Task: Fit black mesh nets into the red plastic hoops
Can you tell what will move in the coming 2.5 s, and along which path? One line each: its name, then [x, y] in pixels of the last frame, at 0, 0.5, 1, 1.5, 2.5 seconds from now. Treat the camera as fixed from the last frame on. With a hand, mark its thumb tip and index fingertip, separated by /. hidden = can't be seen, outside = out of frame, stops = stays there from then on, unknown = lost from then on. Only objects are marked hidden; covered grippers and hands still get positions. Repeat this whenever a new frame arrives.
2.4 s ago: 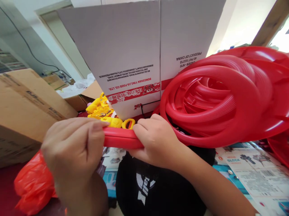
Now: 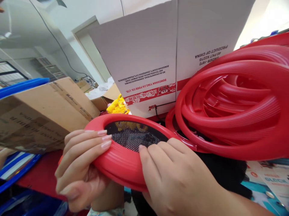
red plastic hoop with black mesh net: [132, 143] [121, 146] [118, 146] [125, 146] [132, 149]
right hand: [144, 170]/[142, 162] [144, 168]/[143, 160] [145, 167]/[141, 158] [145, 170]/[148, 162] [141, 171]/[149, 163]

